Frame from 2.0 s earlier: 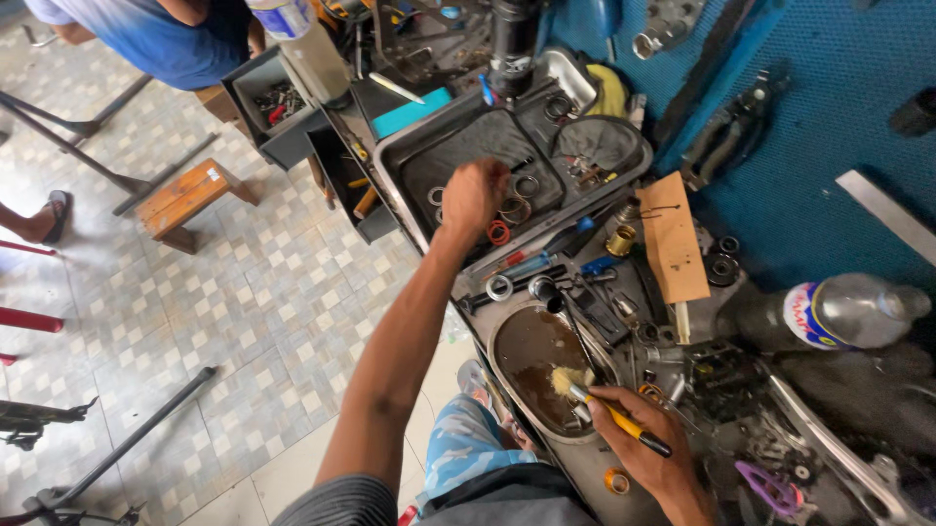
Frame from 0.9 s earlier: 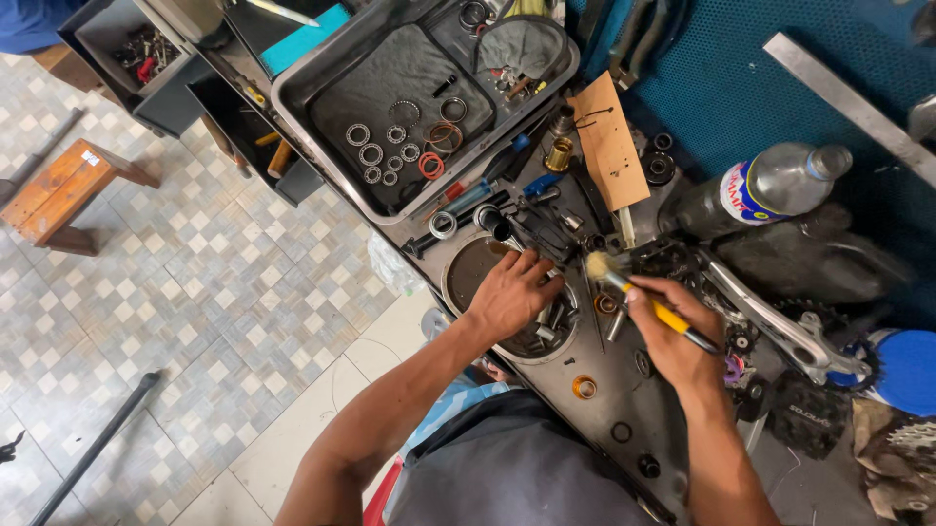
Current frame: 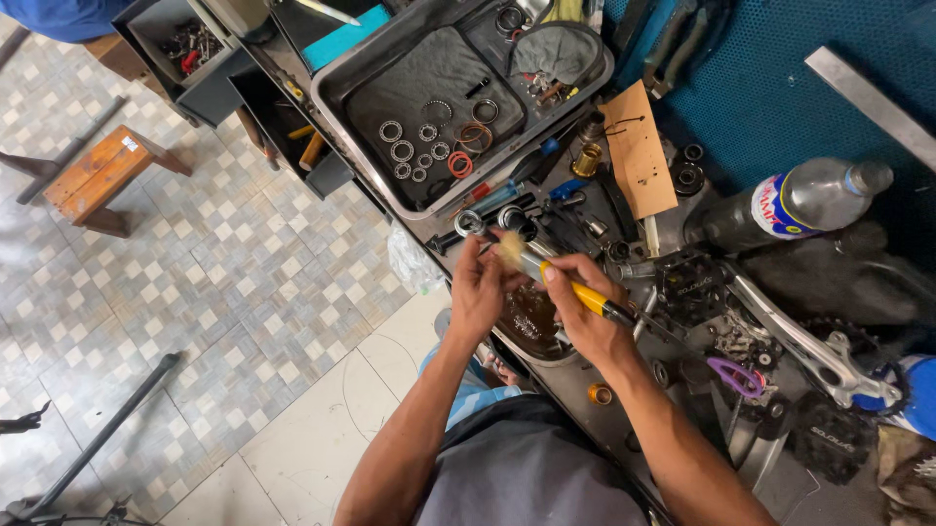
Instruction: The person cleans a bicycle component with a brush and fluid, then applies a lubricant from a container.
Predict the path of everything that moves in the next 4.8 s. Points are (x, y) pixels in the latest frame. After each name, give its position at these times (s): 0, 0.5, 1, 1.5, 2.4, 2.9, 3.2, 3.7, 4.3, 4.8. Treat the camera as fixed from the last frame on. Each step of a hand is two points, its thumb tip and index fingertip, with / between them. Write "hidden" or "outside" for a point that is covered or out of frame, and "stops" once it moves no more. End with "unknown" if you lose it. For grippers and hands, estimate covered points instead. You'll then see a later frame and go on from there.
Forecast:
yellow-handled paintbrush: (570, 285) (603, 310) (605, 316) (604, 318) (579, 285) (567, 286) (581, 276) (590, 279) (575, 275) (586, 291)
long black axle: (502, 245) (519, 255) (501, 248) (522, 290) (541, 327) (553, 342) (548, 339) (545, 321) (523, 312) (518, 302)
left hand: (497, 252)/(504, 240) (501, 240)/(496, 240) (484, 231)/(486, 226) (513, 260)/(506, 241) (524, 288)/(522, 259) (539, 300)/(543, 283) (538, 302)/(535, 274) (529, 281)/(521, 255) (517, 278)/(518, 249) (517, 266)/(506, 243)
right hand: (553, 278)/(550, 274) (587, 293)/(584, 296) (593, 303)/(589, 293) (585, 311)/(593, 314) (563, 272)/(563, 278) (550, 280)/(549, 276) (563, 268)/(568, 262) (573, 268)/(568, 273) (554, 260)/(553, 259) (569, 284)/(574, 290)

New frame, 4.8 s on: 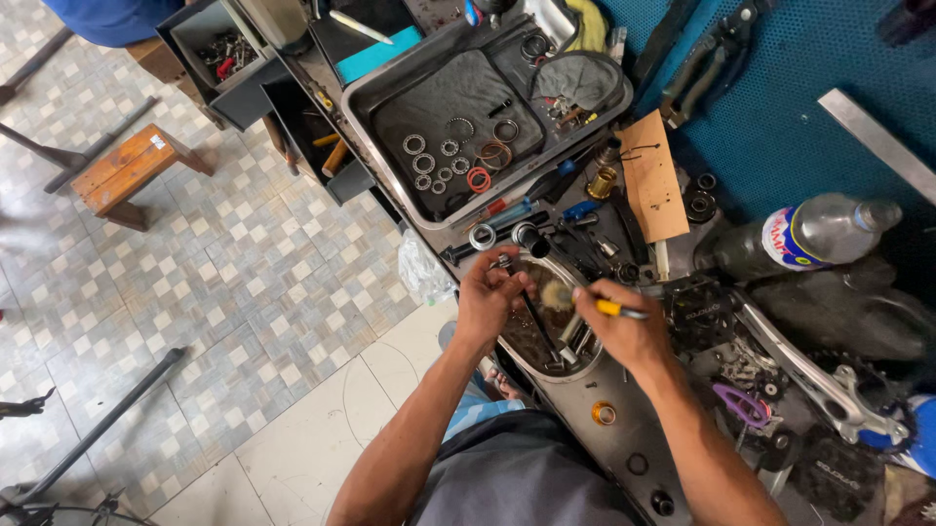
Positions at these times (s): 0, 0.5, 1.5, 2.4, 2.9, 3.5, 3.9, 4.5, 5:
yellow-handled paintbrush: (594, 304) (590, 280) (611, 320) (618, 316) (624, 317) (642, 345) (638, 350) (637, 320) (675, 316)
long black axle: (531, 310) (534, 303) (512, 267) (518, 261) (533, 247) (446, 141) (403, 89) (414, 91) (426, 94)
left hand: (527, 277)/(517, 253) (519, 272)/(521, 246) (485, 246)/(479, 226) (498, 244)/(502, 233) (538, 254)/(545, 242) (542, 219)/(576, 203) (437, 77)/(452, 62) (474, 94)/(472, 74) (581, 327)/(566, 307)
right hand: (577, 296)/(582, 302) (568, 264)/(567, 271) (602, 298)/(595, 316) (609, 293)/(596, 302) (618, 298)/(608, 306) (630, 321)/(622, 331) (625, 328)/(616, 341) (622, 304)/(617, 313) (664, 292)/(654, 300)

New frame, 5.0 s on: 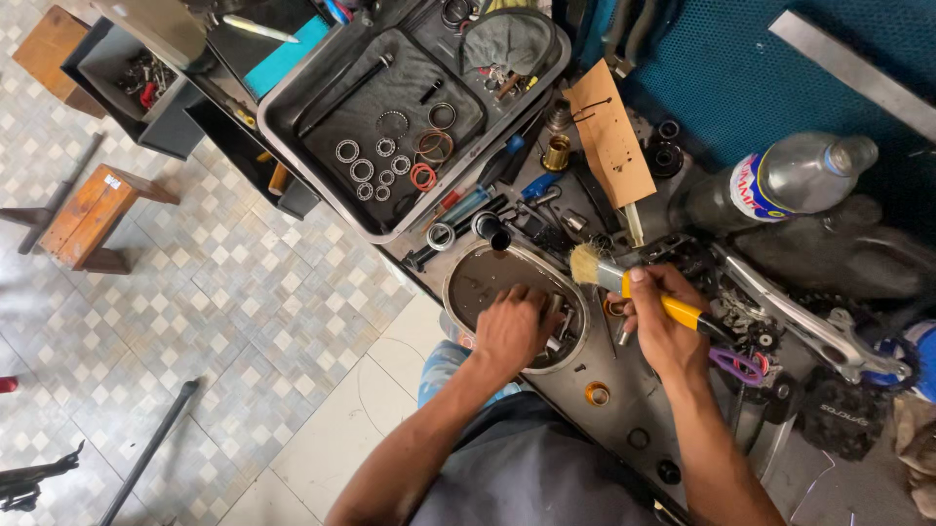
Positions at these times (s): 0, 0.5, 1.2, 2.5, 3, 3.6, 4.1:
yellow-handled paintbrush: (651, 295) (595, 315) (592, 307) (561, 310) (584, 314) (580, 325) (568, 309)
long metal sleeve: hidden (512, 285) (478, 283) (496, 297) (505, 292) (500, 296) (505, 302)
left hand: (558, 316)/(541, 296) (509, 299)/(513, 268) (498, 288)/(484, 270) (509, 304)/(505, 281) (508, 302)/(509, 281) (516, 323)/(499, 263) (516, 324)/(504, 277)
right hand: (636, 272)/(628, 280) (573, 311)/(580, 298) (575, 292)/(570, 291) (542, 304)/(540, 287) (564, 308)/(562, 285) (552, 324)/(541, 313) (547, 304)/(544, 290)

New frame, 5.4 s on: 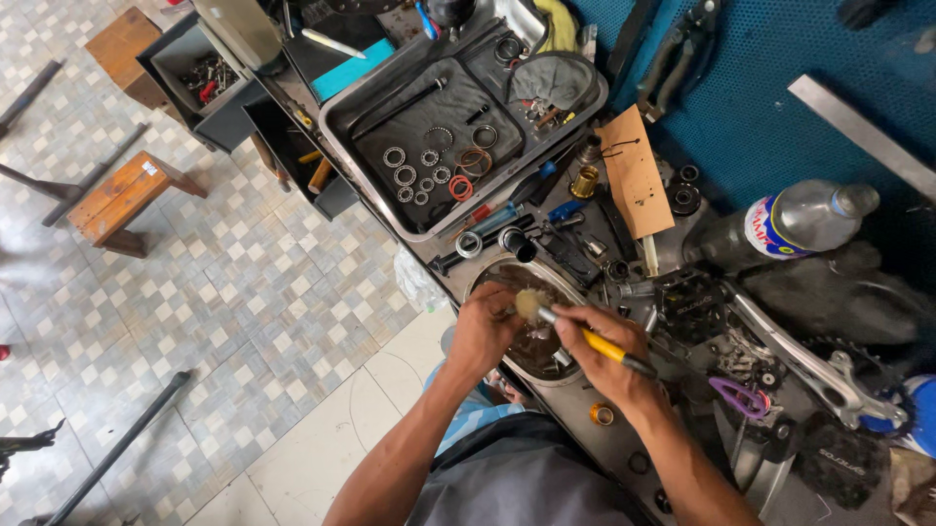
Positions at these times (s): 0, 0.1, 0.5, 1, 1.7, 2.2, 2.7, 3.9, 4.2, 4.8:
yellow-handled paintbrush: (585, 335) (601, 327) (598, 336) (596, 333) (585, 331) (584, 327) (612, 333) (618, 329) (623, 317) (594, 326)
long metal sleeve: (513, 310) (520, 303) (531, 306) (525, 302) (514, 308) (515, 307) (555, 285) (375, 110) stops
short silver spacer: (562, 358) (562, 358) (562, 358) (562, 358) (562, 358) (562, 358) (562, 358) (562, 358) (562, 358) (549, 324)
left hand: (527, 317)/(524, 298) (527, 315)/(524, 294) (528, 316)/(517, 297) (530, 317)/(522, 298) (521, 321)/(515, 301) (519, 323)/(513, 306) (551, 327)/(561, 301) (423, 141)/(419, 132) (550, 344)/(543, 325) (542, 338)/(544, 320)
right hand: (561, 325)/(558, 311) (579, 316)/(579, 307) (572, 323)/(573, 310) (576, 328)/(578, 323) (560, 322)/(559, 308) (559, 316)/(561, 307) (588, 321)/(591, 315) (594, 315)/(597, 305) (598, 303)/(601, 291) (576, 327)/(582, 310)

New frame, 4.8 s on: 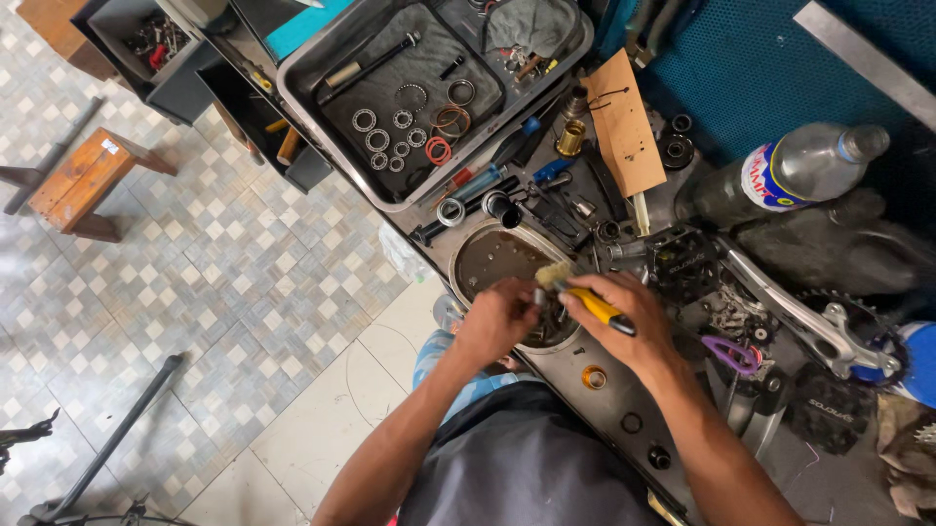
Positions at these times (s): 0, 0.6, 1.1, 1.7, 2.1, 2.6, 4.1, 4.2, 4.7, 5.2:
yellow-handled paintbrush: (585, 298) (582, 287) (572, 297) (581, 288) (568, 286) (564, 296) (572, 283) (554, 296) (576, 287) (559, 296)
short silver spacer: (540, 297) (510, 272) (503, 274) (504, 274) (501, 278) (495, 281) (501, 271) (487, 279) (499, 264) (496, 279)
left hand: (533, 312)/(534, 293) (500, 284)/(506, 262) (508, 290)/(503, 263) (509, 290)/(503, 263) (508, 289)/(504, 265) (505, 291)/(505, 259) (501, 285)/(498, 259) (501, 283)/(497, 257) (503, 282)/(495, 251) (504, 284)/(498, 264)
right hand: (566, 300)/(572, 282) (557, 278)/(556, 271) (550, 307)/(552, 281) (556, 278)/(549, 271) (548, 276)/(550, 268) (543, 287)/(541, 279) (552, 273)/(552, 266) (531, 286)/(528, 274) (555, 279)/(561, 272) (537, 281)/(540, 272)

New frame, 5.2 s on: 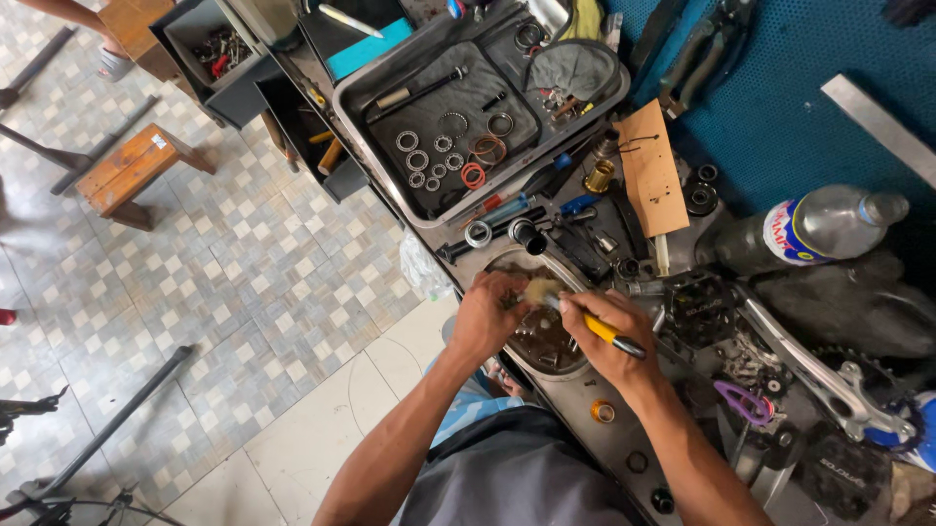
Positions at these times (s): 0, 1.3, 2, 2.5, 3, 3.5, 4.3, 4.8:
yellow-handled paintbrush: (585, 320) (590, 315) (590, 322) (617, 329) (617, 333) (613, 337) (649, 315) (654, 320)
short silver spacer: (521, 298) (524, 297) (527, 300) (546, 286) (509, 255) (466, 202) (398, 119) (398, 119)
left hand: (529, 305)/(524, 284) (535, 308)/(521, 293) (532, 309)/(523, 294) (550, 299)/(554, 273) (522, 274)/(519, 251) (373, 121)/(379, 113) (568, 340)/(572, 317) (575, 345)/(587, 308)
right hand: (565, 303)/(568, 295) (569, 300)/(570, 293) (568, 310)/(574, 298) (598, 314)/(602, 306) (597, 318)/(605, 311) (594, 324)/(597, 317) (624, 300)/(627, 289) (631, 305)/(636, 293)

